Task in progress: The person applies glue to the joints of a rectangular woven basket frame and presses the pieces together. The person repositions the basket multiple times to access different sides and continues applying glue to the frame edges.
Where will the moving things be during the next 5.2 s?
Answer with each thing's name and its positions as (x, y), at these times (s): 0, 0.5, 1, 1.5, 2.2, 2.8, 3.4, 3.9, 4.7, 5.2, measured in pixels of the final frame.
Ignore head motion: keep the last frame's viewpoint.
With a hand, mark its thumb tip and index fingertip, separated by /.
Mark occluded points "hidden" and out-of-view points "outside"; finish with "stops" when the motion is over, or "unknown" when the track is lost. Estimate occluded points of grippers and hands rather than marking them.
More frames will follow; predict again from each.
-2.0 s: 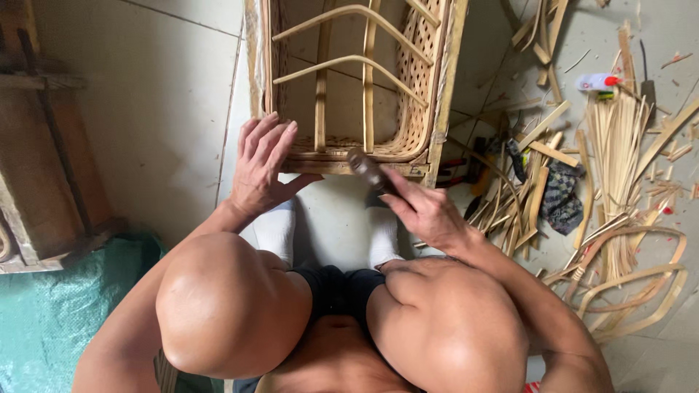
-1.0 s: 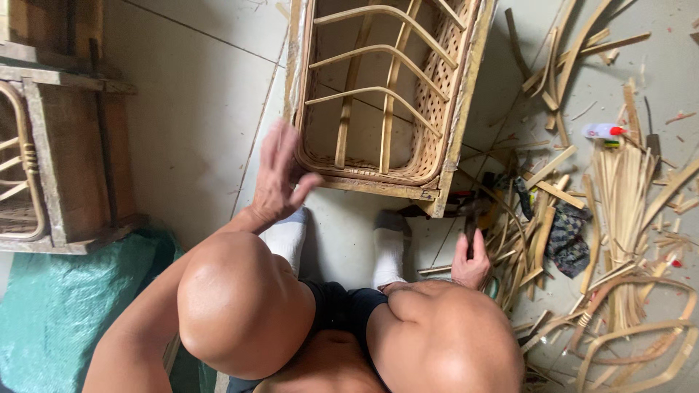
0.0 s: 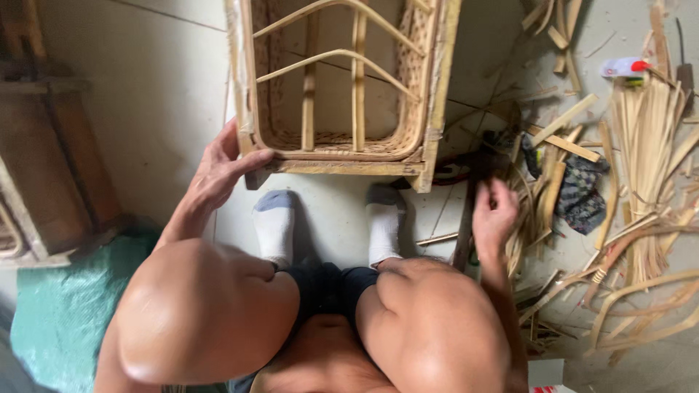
woven basket in wooden frame: (341, 68) (304, 54) (333, 46) (352, 41) (347, 42) (349, 43) (353, 45) (348, 40) (347, 41) (342, 38)
small glue bottle with red nozzle: (623, 68) (626, 77) (656, 11) outside outside outside outside outside outside outside
left hand: (266, 154)/(257, 116) (247, 159)/(247, 138) (245, 125)/(240, 98) outside outside outside outside outside outside outside
right hand: (480, 190)/(490, 182) (593, 75)/(628, 76) (618, 25)/(641, 14) outside outside outside outside outside outside outside

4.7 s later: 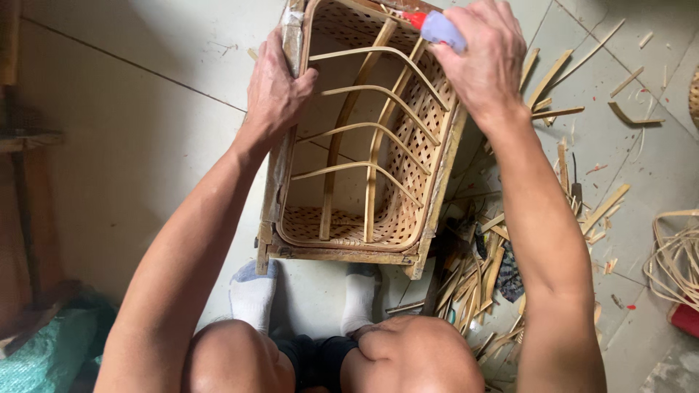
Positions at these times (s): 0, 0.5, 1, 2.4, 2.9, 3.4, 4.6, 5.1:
small glue bottle with red nozzle: (439, 29) (449, 37) (479, 47) (472, 123) (466, 146) (461, 154) (444, 215) (439, 243)
left hand: (311, 75)/(281, 27) (308, 75)/(278, 32) (308, 74)/(282, 32) (303, 73)/(280, 34) (308, 72)/(276, 31) (295, 76)/(281, 44) (306, 63)/(292, 77) (302, 71)/(288, 67)
right hand: (435, 45)/(446, 28) (449, 51)/(457, 33) (474, 59)/(485, 44) (481, 120)/(463, 127) (476, 143)/(461, 149) (464, 153)/(455, 167) (445, 211)/(438, 220) (442, 241)/(436, 247)

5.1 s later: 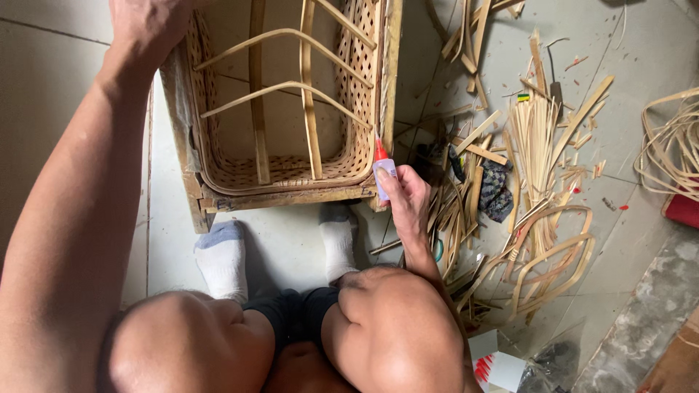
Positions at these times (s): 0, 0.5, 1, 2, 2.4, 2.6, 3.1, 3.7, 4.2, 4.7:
woven basket in wooden frame: (286, 71) (286, 81) (285, 93) (283, 106) (283, 106) stops
small glue bottle with red nozzle: (384, 177) (383, 199) (385, 214) (386, 196) (367, 196) (363, 199) (345, 199) (323, 203) (326, 204) (302, 206)
right hand: (385, 174)/(383, 182) (383, 194)/(380, 203) (378, 224)/(386, 208) (384, 205)/(388, 183) (372, 206)/(371, 184) (366, 210)/(366, 187) (351, 211)/(348, 188) (327, 213)/(324, 192) (329, 213)/(326, 194) (311, 214)/(303, 195)

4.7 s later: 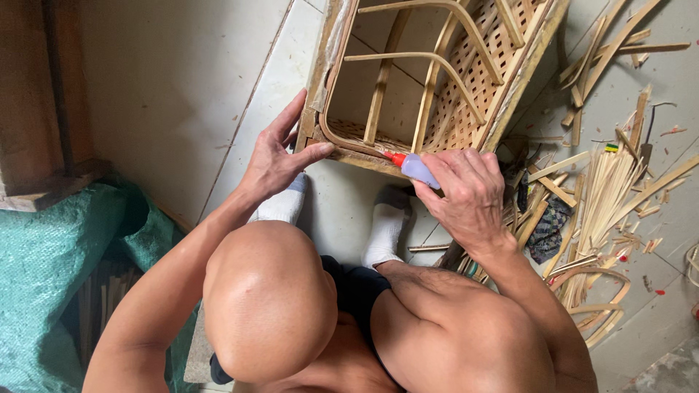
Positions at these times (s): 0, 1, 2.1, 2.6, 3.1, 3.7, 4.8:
woven basket in wooden frame: (426, 66) (426, 56) (434, 55) (433, 53) (436, 52) (431, 50) (441, 45)
small glue bottle with red nozzle: (416, 168) (386, 165) (339, 76) (344, 40) outside hidden hidden
left hand: (330, 149)/(304, 88) (328, 153)/(302, 94) (321, 139)/(306, 93) (323, 140)/(308, 95) (324, 142)/(311, 98) stops
right hand: (419, 180)/(426, 157) (389, 178)/(394, 151) (354, 69)/(334, 55) (357, 22)/(349, 14) outside unknown

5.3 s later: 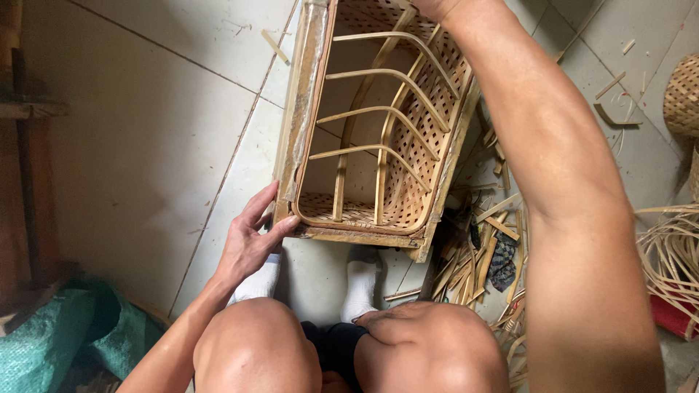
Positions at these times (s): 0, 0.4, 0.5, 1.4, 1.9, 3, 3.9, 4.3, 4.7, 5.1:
small glue bottle with red nozzle: hidden hidden outside (434, 6) (463, 23) (484, 103) (470, 130) (440, 201) (440, 190) (447, 186)

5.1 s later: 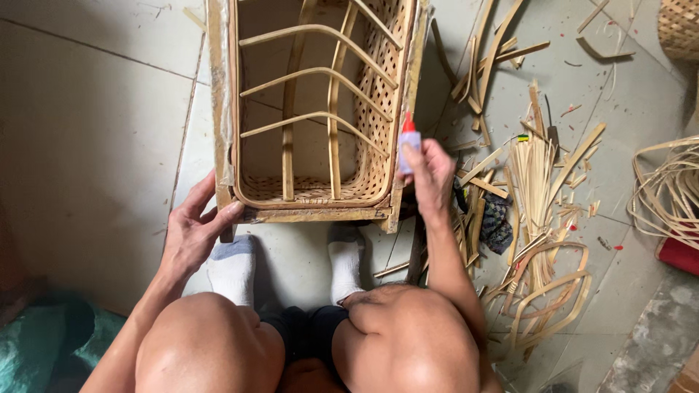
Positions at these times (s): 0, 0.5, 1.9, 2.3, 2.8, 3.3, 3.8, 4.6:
woven basket in wooden frame: (317, 94) (314, 105) (314, 105) (315, 112) (308, 126) stops
small glue bottle with red nozzle: (410, 150) (403, 128) (224, 123) (232, 118) (327, 220) (315, 218) (346, 217) (374, 216)
right hand: (408, 147)/(406, 150) (399, 124)/(400, 121) (228, 111)/(213, 101) (256, 107)/(235, 98) (327, 234)/(329, 209) (324, 226)/(318, 207) (352, 225)/(349, 207) (380, 223)/(379, 207)

